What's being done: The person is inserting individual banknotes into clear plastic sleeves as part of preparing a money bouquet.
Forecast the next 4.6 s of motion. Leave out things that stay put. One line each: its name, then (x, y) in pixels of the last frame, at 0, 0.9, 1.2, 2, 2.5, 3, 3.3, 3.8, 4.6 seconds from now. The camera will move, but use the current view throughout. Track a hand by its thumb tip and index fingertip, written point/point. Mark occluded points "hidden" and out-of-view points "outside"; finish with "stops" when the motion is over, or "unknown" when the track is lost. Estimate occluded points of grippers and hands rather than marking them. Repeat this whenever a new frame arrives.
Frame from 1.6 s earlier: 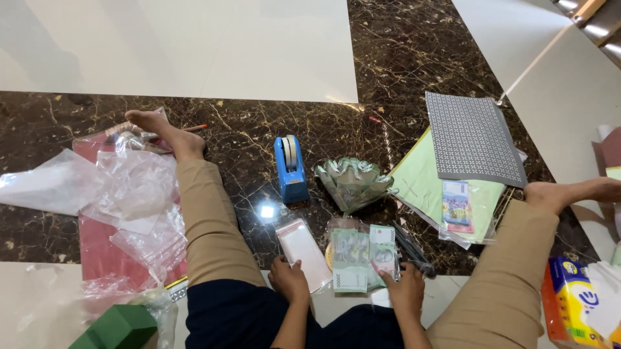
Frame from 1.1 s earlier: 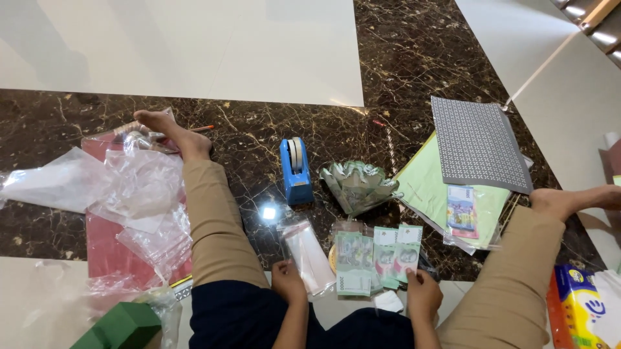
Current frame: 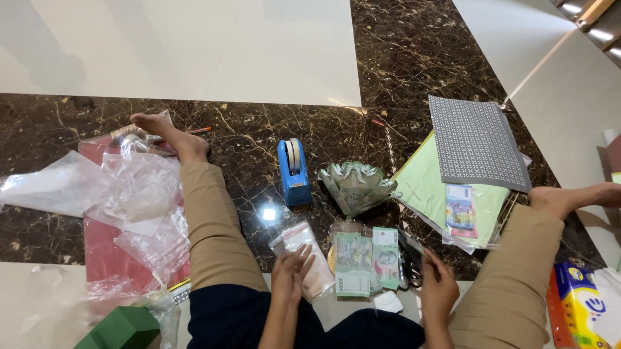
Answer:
green banknote in clear sleeve: (413, 252) (398, 252) (388, 254) (375, 281) (370, 295) (367, 298) (366, 279) (360, 269) (341, 274)
left hand: (301, 260)/(292, 253) (340, 268)/(343, 270) (348, 277)/(346, 279) (350, 290)/(349, 293) (356, 298)/(352, 296) (354, 306)/(352, 304) (359, 284)/(345, 255) (343, 270)/(333, 251) (326, 263)/(318, 243)
right hand: (425, 263)/(428, 251) (415, 265)/(416, 255) (406, 266)/(408, 257) (397, 280)/(395, 272) (384, 301)/(380, 292) (370, 303)/(366, 293) (377, 287)/(377, 277) (374, 278)/(380, 266) (362, 284)/(364, 270)

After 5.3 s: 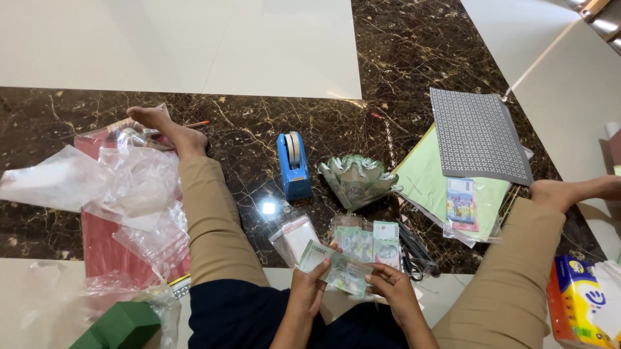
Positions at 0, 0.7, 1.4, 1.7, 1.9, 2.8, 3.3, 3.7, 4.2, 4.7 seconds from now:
green banknote in clear sleeve: (337, 269) (333, 269) (355, 255) (366, 264) (373, 269) (362, 306) stops
left hand: (331, 260)/(327, 245) (336, 263)/(332, 245) (335, 266)/(330, 259) (347, 273)/(342, 266) (352, 279)/(349, 271) (350, 267)/(354, 271) (348, 277)/(350, 272) (349, 283)/(353, 276) (346, 281)/(351, 281) (353, 281)/(349, 281)
right hand: (365, 277)/(365, 266) (363, 277)/(367, 269) (395, 260)/(381, 252) (361, 271)/(359, 268) (405, 256)/(397, 250) (374, 271)/(370, 265) (370, 279)/(367, 272) (378, 282)/(371, 278) (373, 284)/(371, 277) (372, 282)/(370, 271)

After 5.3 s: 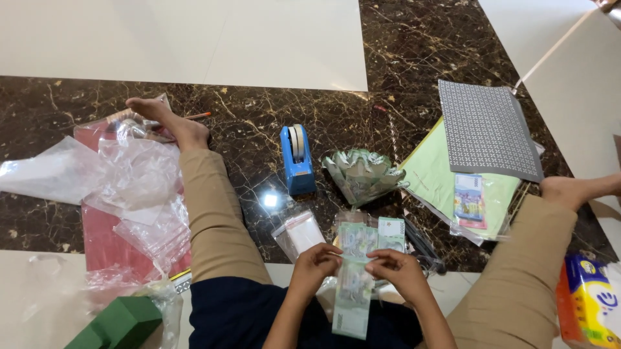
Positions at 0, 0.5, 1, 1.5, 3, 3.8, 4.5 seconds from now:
green banknote in clear sleeve: (353, 298) (330, 289) (328, 282) (319, 274) (321, 279) (309, 273) (307, 269)
blue tape dispenser: (298, 161) (298, 161) (326, 170) (317, 195) (294, 185) stops
left hand: (340, 261)/(342, 256) (316, 261)/(321, 256) (309, 259)/(311, 252) (308, 248)/(309, 242) (314, 252)/(319, 242) (301, 248)/(303, 242) (297, 246)/(297, 241)
right hand: (366, 266)/(366, 257) (342, 252)/(341, 235) (321, 199)/(340, 192) (329, 234)/(334, 218) (337, 246)/(337, 246) (298, 199)/(299, 201) (301, 210)/(301, 213)

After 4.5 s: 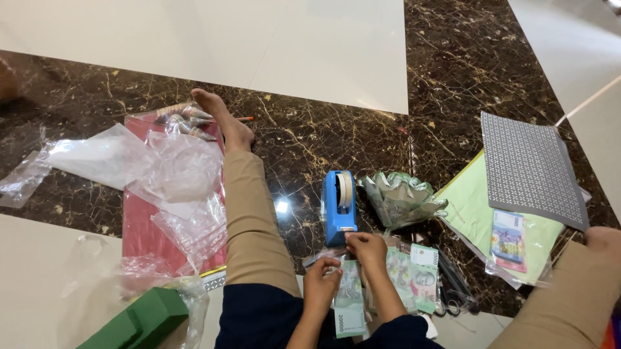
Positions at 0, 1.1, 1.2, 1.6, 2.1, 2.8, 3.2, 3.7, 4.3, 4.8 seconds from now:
green banknote in clear sleeve: (348, 298) (352, 294) (352, 295) (352, 292) (349, 286) (449, 272) stops
green banknote in clear sleeve: (396, 274) (396, 274) (396, 274) (396, 274) (396, 274) (396, 274) (391, 280) (394, 298) (395, 327) (398, 333)
left hand: (339, 271)/(339, 266) (345, 268)/(345, 262) (346, 267)/(346, 262) (348, 268)/(347, 262) (344, 265)/(338, 259) (347, 266)/(339, 252) (349, 272)/(346, 262) (361, 269)/(359, 265) (372, 284)/(375, 283) (372, 290)/(376, 288)
right hand: (346, 234)/(345, 237) (356, 270)/(376, 252) (357, 270)/(376, 252) (357, 271)/(376, 255) (351, 285)/(357, 278) (453, 287)/(475, 280) (382, 283)/(400, 272) (392, 298)/(393, 289) (394, 292)/(391, 284) (405, 295)/(397, 291)

